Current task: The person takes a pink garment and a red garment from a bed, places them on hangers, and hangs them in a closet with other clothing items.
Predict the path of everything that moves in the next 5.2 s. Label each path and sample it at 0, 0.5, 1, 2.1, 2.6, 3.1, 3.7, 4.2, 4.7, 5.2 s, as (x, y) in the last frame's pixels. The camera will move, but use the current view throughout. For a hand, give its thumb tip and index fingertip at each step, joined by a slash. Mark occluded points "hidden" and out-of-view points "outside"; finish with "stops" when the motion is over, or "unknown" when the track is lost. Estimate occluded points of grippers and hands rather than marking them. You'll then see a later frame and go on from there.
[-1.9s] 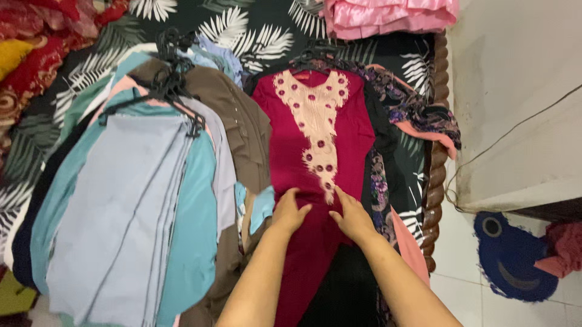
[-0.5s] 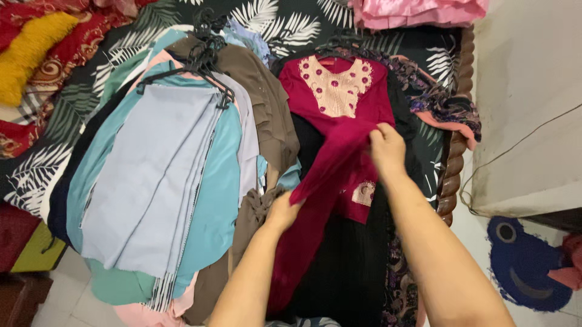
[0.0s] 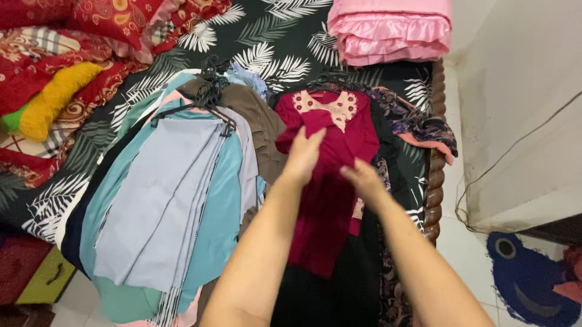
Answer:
maroon lace-trimmed dress on black hanger: (326, 168) (335, 158) (340, 168) (337, 168) (343, 184) (337, 194) (337, 181) (338, 141) (358, 175) (405, 189)
left hand: (323, 128)/(320, 121) (277, 124)/(274, 131) (310, 156)/(297, 145) (311, 174)/(319, 153) (321, 175)/(320, 176) (321, 158)/(314, 142) (322, 136)/(317, 135) (309, 79)/(303, 78) (314, 114)/(306, 107) (381, 67)/(367, 53)
right hand: (341, 168)/(341, 164) (402, 138)/(396, 131) (370, 165)/(371, 167) (360, 169)/(358, 165) (374, 181)/(383, 178) (349, 184)/(361, 170) (361, 179)/(366, 169) (418, 88)/(440, 71) (460, 105)/(459, 98) outside

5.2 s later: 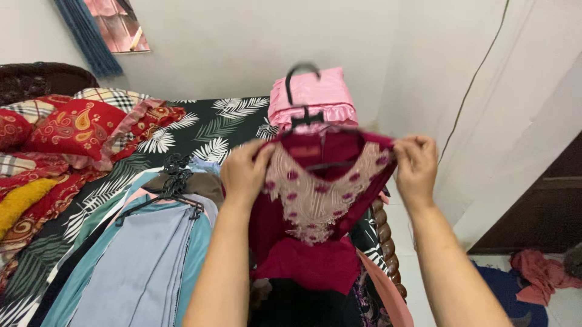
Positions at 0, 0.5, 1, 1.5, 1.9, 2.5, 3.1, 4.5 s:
maroon lace-trimmed dress on black hanger: (314, 213) (336, 220) (347, 212) (338, 213) (323, 206) (323, 204) (334, 200) (323, 196)
left hand: (272, 146)/(265, 141) (304, 139)/(299, 132) (283, 127)/(283, 137) (307, 132)/(297, 130) (276, 113)/(269, 103) (289, 105)/(281, 98) (295, 91)/(294, 90) (275, 95)/(271, 90)
right hand: (394, 148)/(394, 145) (409, 149)/(408, 140) (452, 126)/(449, 130) (424, 125)/(418, 128) (412, 143)/(413, 139) (401, 108)/(407, 106) (403, 102)/(401, 108) (414, 110)/(410, 102)

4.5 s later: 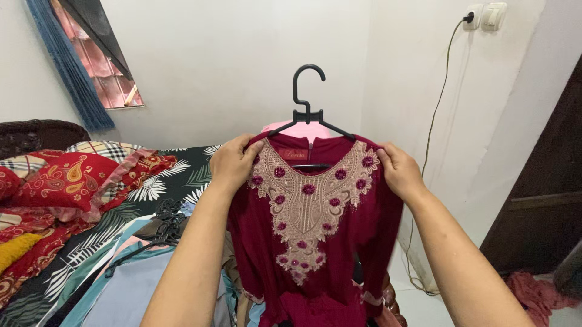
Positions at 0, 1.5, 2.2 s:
maroon lace-trimmed dress on black hanger: (309, 232) (404, 279) outside
left hand: (262, 143)/(258, 139) (356, 170)/(360, 170) outside
right hand: (379, 150)/(376, 144) outside unknown

